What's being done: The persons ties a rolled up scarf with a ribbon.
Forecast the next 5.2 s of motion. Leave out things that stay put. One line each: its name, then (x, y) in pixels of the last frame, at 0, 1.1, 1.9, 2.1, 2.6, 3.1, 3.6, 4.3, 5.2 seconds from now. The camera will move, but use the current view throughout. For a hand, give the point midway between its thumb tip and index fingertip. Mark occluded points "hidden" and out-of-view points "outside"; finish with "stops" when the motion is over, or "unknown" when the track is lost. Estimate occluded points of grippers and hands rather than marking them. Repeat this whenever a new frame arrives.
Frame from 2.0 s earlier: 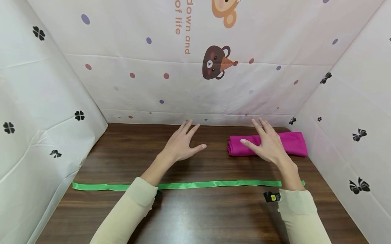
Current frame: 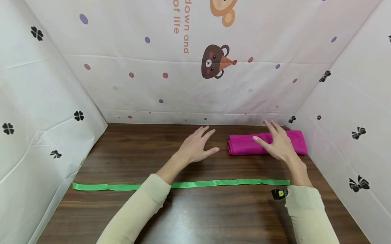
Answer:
right hand: (263, 129) (271, 130) (280, 130) (283, 129) (290, 132) (291, 136) (295, 140) (297, 142) (297, 150)

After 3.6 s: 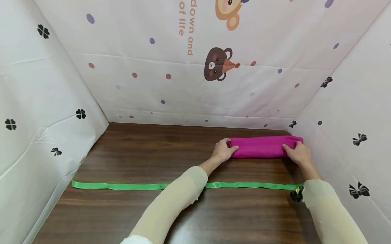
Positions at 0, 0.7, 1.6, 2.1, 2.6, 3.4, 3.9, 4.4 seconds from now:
rolled magenta scarf: (265, 147) (263, 147) (261, 149) (260, 150) (257, 150) (257, 150) (255, 150) (250, 148)
left hand: (236, 143) (235, 146) (234, 150) (232, 151) (228, 147) (226, 145) (224, 144) (219, 141)
right hand: (295, 144) (297, 147) (297, 154) (296, 152) (295, 150) (294, 152) (293, 152) (288, 148)

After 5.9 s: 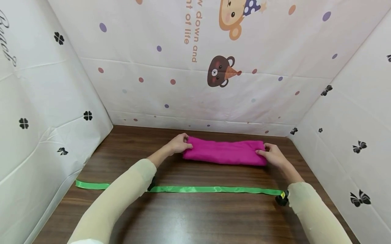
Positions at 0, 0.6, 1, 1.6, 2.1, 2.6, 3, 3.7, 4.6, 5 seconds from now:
rolled magenta scarf: (224, 152) (215, 151) (210, 152) stops
left hand: (192, 143) (183, 143) (179, 146) (177, 145) (176, 146) stops
right hand: (261, 152) (252, 151) (246, 151) stops

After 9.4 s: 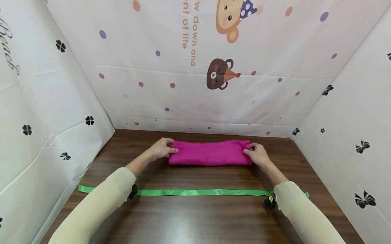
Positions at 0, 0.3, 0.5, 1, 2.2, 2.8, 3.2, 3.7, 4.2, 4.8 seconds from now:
rolled magenta scarf: (210, 153) (210, 151) (211, 151) (211, 152) (211, 159) (211, 162) (211, 162) (211, 163) (210, 165) (210, 167)
left hand: (178, 150) (178, 149) (178, 151) (177, 155) (181, 170) (181, 176) (181, 178) (183, 181) (184, 183) (185, 188)
right hand: (247, 151) (248, 146) (248, 144) (249, 140) (247, 136) (246, 135) (245, 135) (244, 134) (242, 134) (240, 134)

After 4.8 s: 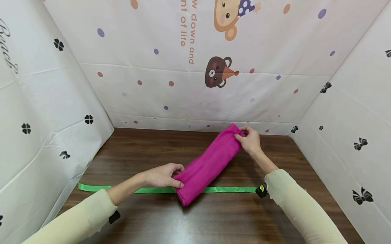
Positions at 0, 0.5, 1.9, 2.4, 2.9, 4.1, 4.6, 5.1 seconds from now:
rolled magenta scarf: (209, 165) (210, 168) (212, 174) (213, 176) (213, 179) (210, 184) stops
left hand: (184, 186) (188, 191) (196, 207) (197, 211) (200, 215) (206, 223) stops
right hand: (239, 132) (237, 132) (229, 132) (226, 133) (222, 134) (215, 140) (213, 142) (212, 143)

